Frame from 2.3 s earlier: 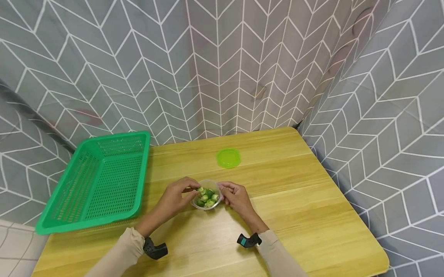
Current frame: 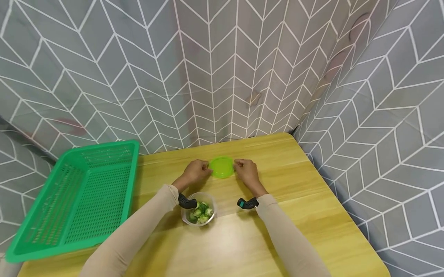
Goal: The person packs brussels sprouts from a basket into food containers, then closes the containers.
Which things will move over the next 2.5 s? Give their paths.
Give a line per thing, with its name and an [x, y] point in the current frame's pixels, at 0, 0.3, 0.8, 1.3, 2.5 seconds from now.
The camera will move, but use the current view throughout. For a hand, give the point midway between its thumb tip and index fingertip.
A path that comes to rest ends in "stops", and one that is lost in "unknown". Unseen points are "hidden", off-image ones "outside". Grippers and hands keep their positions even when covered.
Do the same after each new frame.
round green plastic lid: [222, 167] [221, 167] [211, 172] [197, 201] [193, 209]
left hand: [205, 172] [209, 172] [198, 171] [183, 200] [179, 209]
right hand: [232, 163] [231, 164] [223, 170] [212, 194] [207, 204]

